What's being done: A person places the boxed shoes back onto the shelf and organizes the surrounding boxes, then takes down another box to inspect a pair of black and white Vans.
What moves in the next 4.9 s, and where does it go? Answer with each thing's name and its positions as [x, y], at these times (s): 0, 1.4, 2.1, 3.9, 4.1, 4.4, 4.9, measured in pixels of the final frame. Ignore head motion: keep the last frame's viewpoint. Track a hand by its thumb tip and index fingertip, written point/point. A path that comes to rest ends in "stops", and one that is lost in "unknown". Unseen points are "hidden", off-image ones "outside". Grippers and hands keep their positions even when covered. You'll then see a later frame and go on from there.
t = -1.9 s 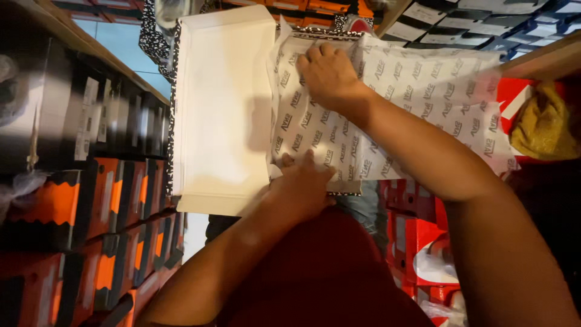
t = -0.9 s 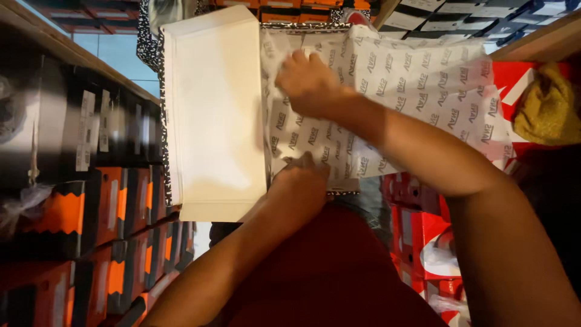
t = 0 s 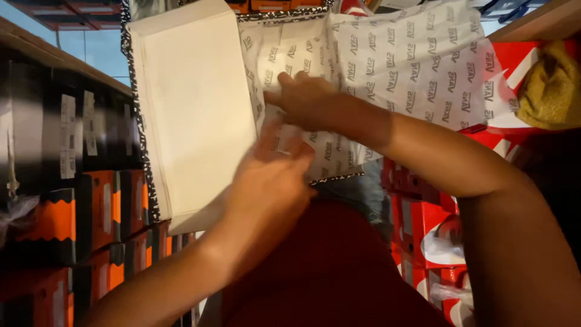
black-and-white speckled shoebox: [247, 114] [247, 113] [246, 116] [240, 108] [234, 99] [229, 73] outside
Vans-printed tissue paper: [363, 86] [360, 87] [352, 79] [336, 77] [300, 64] [280, 37] outside
left hand: [317, 198]/[307, 173] [289, 187]/[280, 200] [280, 192]/[277, 195] [277, 173]/[273, 181] [286, 182]/[281, 188] [289, 158]/[279, 157] outside
right hand: [284, 123]/[272, 106] [320, 158]/[329, 160] [274, 68]/[253, 57] [297, 91]/[283, 65] [357, 16]/outside outside outside

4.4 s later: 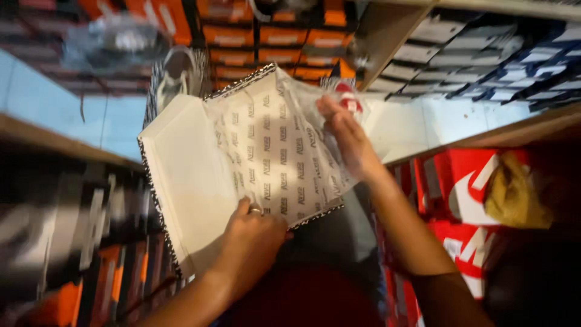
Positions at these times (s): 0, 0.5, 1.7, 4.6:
black-and-white speckled shoebox: [236, 163] outside outside outside
Vans-printed tissue paper: [281, 141] outside outside outside
left hand: [285, 239]/[276, 239] [351, 69]/[331, 80] outside outside
right hand: [341, 121]/[327, 100] [413, 102]/[402, 95] [354, 138]/[357, 131] outside

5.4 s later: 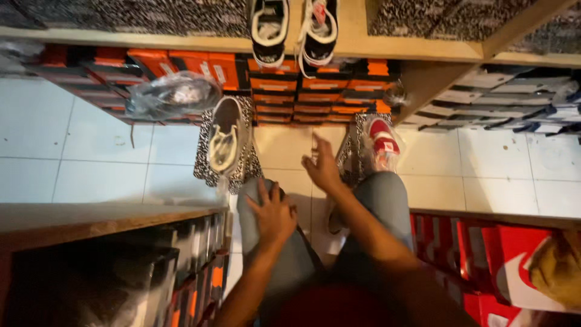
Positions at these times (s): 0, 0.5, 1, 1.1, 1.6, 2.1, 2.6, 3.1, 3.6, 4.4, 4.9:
black Vans sneaker with red tag: [319, 29] [319, 22] [362, 97] [360, 123] [321, 177] [318, 178] [323, 182] [328, 182] [330, 186] [327, 182] [336, 187]
left hand: [294, 215]/[288, 204] [293, 208]/[283, 197] [297, 209]/[288, 205] [306, 201]/[298, 193] [323, 189]/[292, 162] [327, 199]/[297, 168] [327, 198]/[299, 170] [330, 199]/[304, 171] [331, 196]/[307, 172] [332, 198]/[305, 171] [319, 193]/[313, 174]
right hand: [303, 161]/[312, 134] [308, 51]/[321, 29] [357, 165]/[372, 164] [359, 189]/[374, 184] [338, 248]/[341, 236] [322, 221]/[323, 214] [349, 219]/[353, 219] [356, 221]/[354, 222] [386, 220]/[382, 216] [353, 238]/[354, 215] [341, 226]/[339, 223]

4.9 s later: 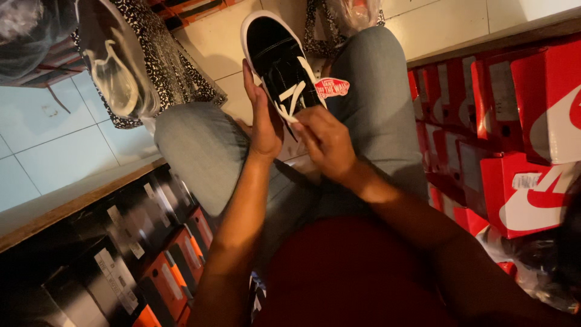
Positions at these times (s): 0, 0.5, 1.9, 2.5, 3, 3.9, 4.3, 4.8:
black Vans sneaker with red tag: [283, 73] [260, 80] [261, 75] [271, 77] [278, 71] [281, 76] [280, 75] [289, 80]
left hand: [257, 93]/[246, 66] [263, 88]/[221, 66] [274, 95]/[223, 68] [279, 95]/[229, 73] [302, 109]/[242, 66] [297, 119]/[243, 69] [301, 116]/[240, 65] [318, 123]/[253, 70]
right hand: [298, 131]/[296, 127] [313, 135]/[313, 143] [309, 145]/[287, 117] [314, 133]/[311, 116] [317, 135]/[323, 123] [324, 127]/[314, 119] [313, 110]/[315, 111] [317, 113]/[321, 91]

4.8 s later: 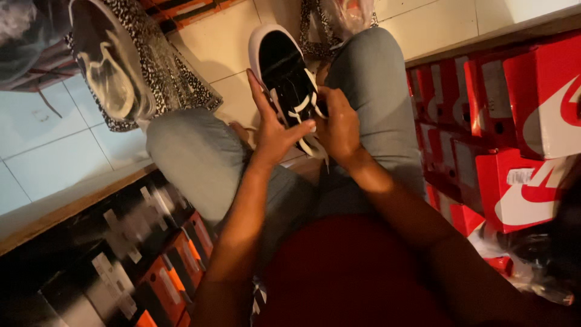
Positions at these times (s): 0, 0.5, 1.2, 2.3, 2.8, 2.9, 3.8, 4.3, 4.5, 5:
black Vans sneaker with red tag: [287, 84] [263, 86] [302, 54] [276, 56] [321, 85] [314, 89] [312, 86] [315, 82] [318, 88] [303, 88]
left hand: [316, 125]/[251, 74] [255, 91]/[220, 73] [314, 132]/[316, 116] [276, 98]/[274, 100] [300, 131]/[292, 130] [287, 112]/[292, 124] [282, 107]/[297, 106] [323, 154]/[297, 150] [318, 140]/[298, 150] [297, 131]/[295, 135]
right hand: [314, 116]/[318, 94] [309, 123]/[318, 95] [317, 107]/[330, 90] [296, 121]/[309, 88] [323, 85]/[313, 88] [306, 99]/[315, 88] [323, 101]/[295, 91] [329, 81]/[298, 93] [331, 84]/[314, 107] outside

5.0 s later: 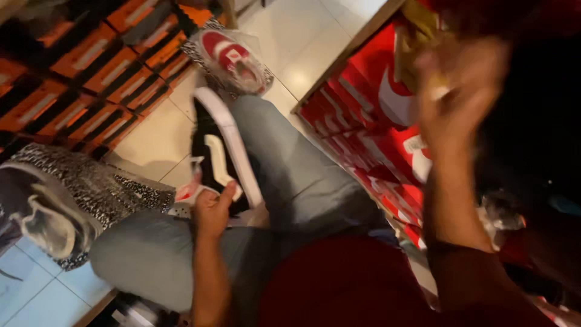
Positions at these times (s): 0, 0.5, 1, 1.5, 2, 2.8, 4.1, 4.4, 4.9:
black Vans sneaker with red tag: [222, 153] [243, 156] [246, 156] [252, 150] [247, 148] [243, 146] [254, 149] [253, 139] [249, 143]
yellow cloth: [427, 50] [435, 101] [277, 132] [277, 121] [254, 94] [279, 129] [256, 114] [312, 164] [298, 153]
left hand: [233, 190]/[235, 193] [256, 198]/[258, 189] [264, 193]/[266, 188] [271, 185]/[264, 208] [268, 169]/[257, 195] [254, 160]/[255, 172] [275, 191]/[268, 189] [278, 203]/[271, 199] [277, 206]/[275, 181]
right hand: [432, 67]/[447, 83] [424, 121]/[446, 100] [250, 84]/[249, 80] [283, 138]/[257, 118] [257, 107]/[238, 95] [278, 156]/[249, 140] [251, 130]/[242, 127] [272, 197]/[259, 195] [273, 188]/[259, 190]

